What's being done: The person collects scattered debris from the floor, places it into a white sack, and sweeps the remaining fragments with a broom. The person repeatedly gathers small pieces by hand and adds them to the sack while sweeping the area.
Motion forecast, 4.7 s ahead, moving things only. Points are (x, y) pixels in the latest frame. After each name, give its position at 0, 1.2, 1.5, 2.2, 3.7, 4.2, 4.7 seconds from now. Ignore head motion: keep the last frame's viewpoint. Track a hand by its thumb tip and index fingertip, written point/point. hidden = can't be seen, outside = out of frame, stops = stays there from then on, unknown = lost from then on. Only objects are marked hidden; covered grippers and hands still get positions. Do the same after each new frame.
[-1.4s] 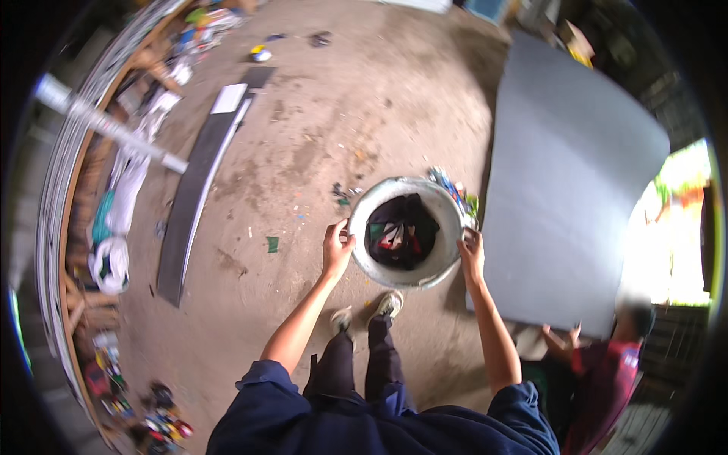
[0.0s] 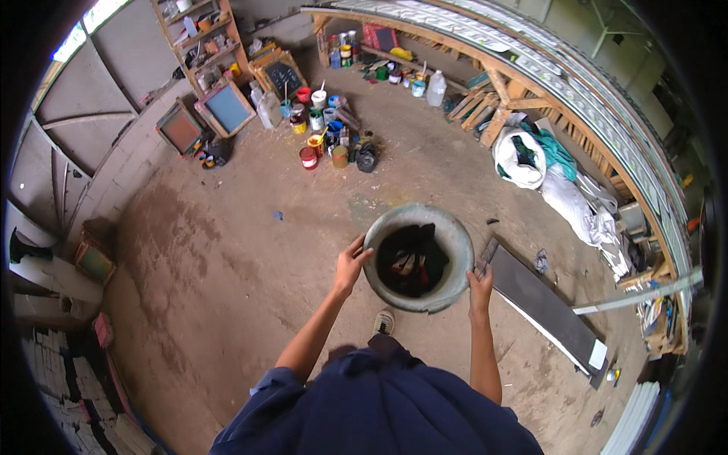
grey bucket with dark rags: (417, 258) (391, 121) (392, 139) (391, 136) hidden hidden hidden
left hand: (373, 250)/(366, 234) (369, 125)/(367, 123) (373, 140)/(371, 139) (375, 135)/(370, 132) (432, 220)/(436, 224) (478, 247)/(480, 251) (508, 332)/(509, 335)
right hand: (468, 271)/(479, 258) (418, 122)/(422, 121) (414, 140)/(416, 140) (413, 146)/(417, 148) (367, 273)/(370, 277) (377, 294)/(374, 293) (430, 374)/(424, 374)

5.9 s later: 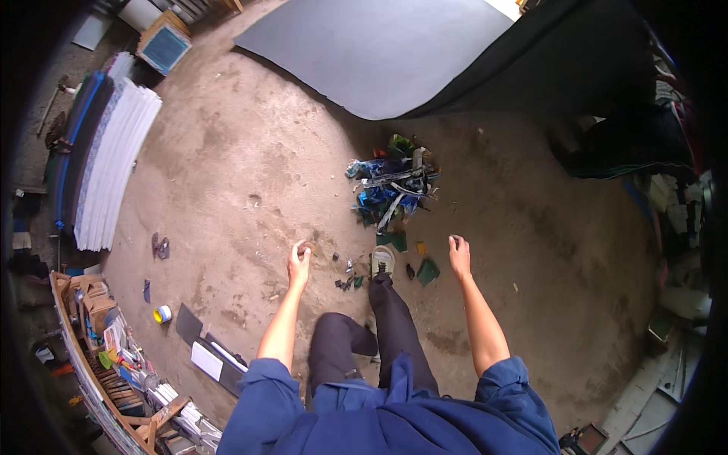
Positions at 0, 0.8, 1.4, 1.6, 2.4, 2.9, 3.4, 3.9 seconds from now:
bundle of colourful tape scraps: (392, 185) (392, 187) (344, 196) (350, 194) (352, 220) (348, 215) (340, 213) (359, 231)
left hand: (310, 251)/(305, 242) (373, 160)/(370, 153) (324, 202)/(311, 189) (343, 208)/(323, 185) (341, 224)/(335, 212) (337, 211)/(321, 192) (330, 214)/(334, 208) (335, 209)/(329, 193)
right hand: (450, 238)/(453, 237) (408, 162)/(419, 157) (354, 166)/(360, 162) (357, 178)/(370, 170) (389, 232)/(398, 219) (381, 230)/(400, 230) (336, 229)/(338, 207) (378, 249)/(368, 237)

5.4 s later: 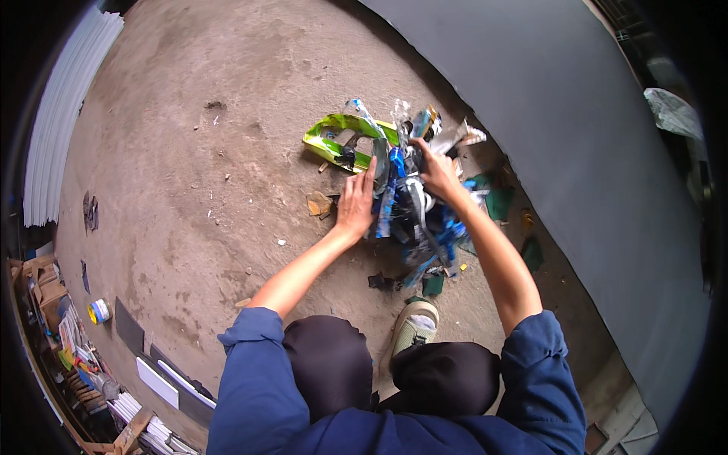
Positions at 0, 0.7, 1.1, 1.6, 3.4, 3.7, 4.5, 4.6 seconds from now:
bundle of colourful tape scraps: (407, 188) (584, 376) hidden hidden hidden hidden (665, 105) (664, 108)
left hand: (373, 201)/(373, 158) (631, 297)/(607, 41) unknown

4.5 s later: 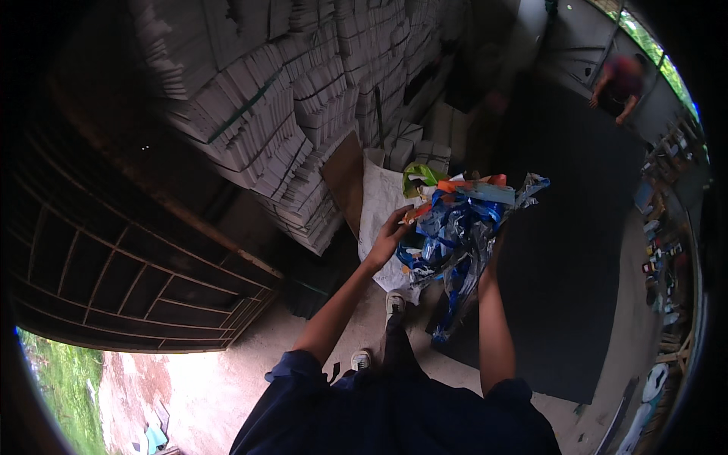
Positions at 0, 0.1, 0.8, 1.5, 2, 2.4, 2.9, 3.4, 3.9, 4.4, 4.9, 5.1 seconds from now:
bundle of colourful tape scraps: (457, 235) (456, 217) (457, 193) (440, 202) (391, 217) (383, 228) (386, 230) (398, 233) (375, 251) (378, 238) (385, 227) (389, 231)
white woven sack: (382, 216) (382, 216) (388, 206) (382, 209) (390, 222) (377, 229) (382, 230) (390, 232) (380, 246) (384, 232) (386, 225) (385, 223)
left hand: (410, 226)/(411, 208) (407, 202)/(407, 187) (370, 200)/(361, 191) (388, 206)/(389, 191) (360, 222)/(362, 219) (356, 226)/(355, 222) (373, 223)/(369, 222) (382, 234)/(380, 224) (351, 239)/(343, 230) (358, 236)/(350, 229) (373, 231)/(368, 220) (378, 229)/(377, 221)
right hand: (473, 229)/(493, 213) (473, 208)/(491, 194) (468, 185)/(484, 179) (447, 191)/(457, 179) (412, 201)/(410, 182) (373, 239)/(371, 219) (371, 243)/(379, 214) (392, 230)/(393, 228) (415, 227)/(424, 220) (376, 225)/(375, 223) (394, 209)/(383, 211) (400, 212)/(388, 213)

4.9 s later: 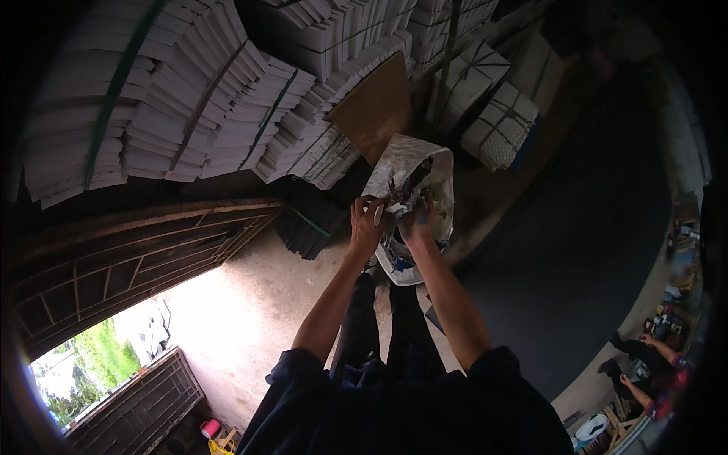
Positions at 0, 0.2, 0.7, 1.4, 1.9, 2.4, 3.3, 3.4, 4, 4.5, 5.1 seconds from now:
bundle of colourful tape scraps: (407, 210) (411, 217) (407, 224) (408, 214) (413, 227) (426, 164) (459, 115) (448, 125) (446, 342) (387, 439) outside
white woven sack: (409, 207) (408, 206) (400, 212) (421, 211) (417, 224) (443, 173) (466, 128) (472, 148) (451, 343) outside outside
green-handled broom: (446, 63) (446, 63) (446, 63) (446, 63) (446, 63) (446, 63) (468, 27) (489, 47) outside outside outside
left hand: (386, 218)/(383, 200) (394, 222)/(397, 209) (381, 221)/(389, 214) (385, 228)/(386, 224) (353, 186)/(338, 174) (391, 121)/(381, 118) (407, 65)/(410, 60) (415, 78)/(417, 76) (459, 291)/(473, 280) outside outside
right hand: (431, 191)/(411, 187) (438, 198)/(418, 190) (441, 236)/(454, 232) (489, 275)/(495, 273) (500, 283)/(506, 280) (523, 172)/(537, 170) (459, 49)/(467, 47) (474, 70)/(482, 70) (532, 327)/(538, 326) outside outside

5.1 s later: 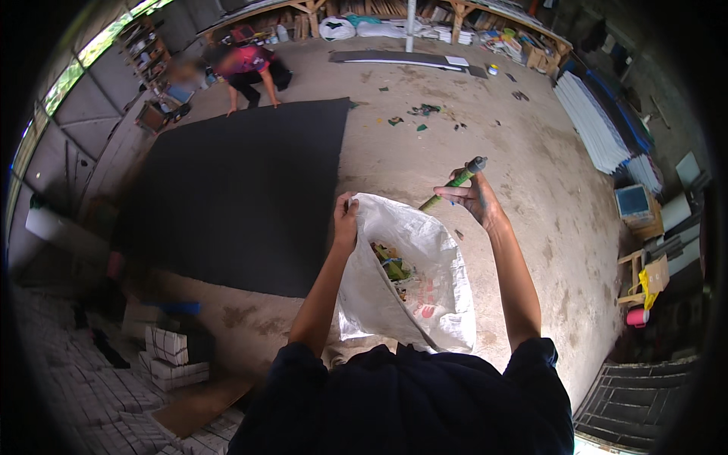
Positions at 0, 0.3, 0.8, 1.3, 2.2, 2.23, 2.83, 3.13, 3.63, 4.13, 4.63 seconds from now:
bundle of colourful tape scraps: (391, 267) (424, 217) (426, 128) hidden hidden hidden hidden hidden hidden hidden hidden
white woven sack: (404, 273) (433, 232) (434, 137) (405, 84) (376, 19) (376, 17) (387, 4) (390, 4) (391, 1) (393, 10) (393, 10)
green-handled broom: (452, 184) (495, 179) (509, 123) (464, 67) (429, 34) (428, 32) (427, 23) (425, 20) (419, 27) (411, 46) (408, 55)
left hand: (357, 202)/(355, 196) (380, 169)/(380, 165) (385, 102)/(383, 98) (372, 53)/(367, 50) (358, 5)/(354, 4) (359, 4)/(355, 3) outside outside outside (391, 3)/(391, 1) (384, 9)/(386, 8)
right hand: (473, 164)/(455, 179) (518, 155)/(499, 168) (510, 100)/(504, 109) (459, 41)/(458, 51) (433, 8)/(429, 13) (433, 7)/(428, 12) (426, 4)/(424, 9) (423, 2)/(423, 6) (414, 9)/(413, 11) (402, 24)/(406, 29) (397, 37)/(401, 39)

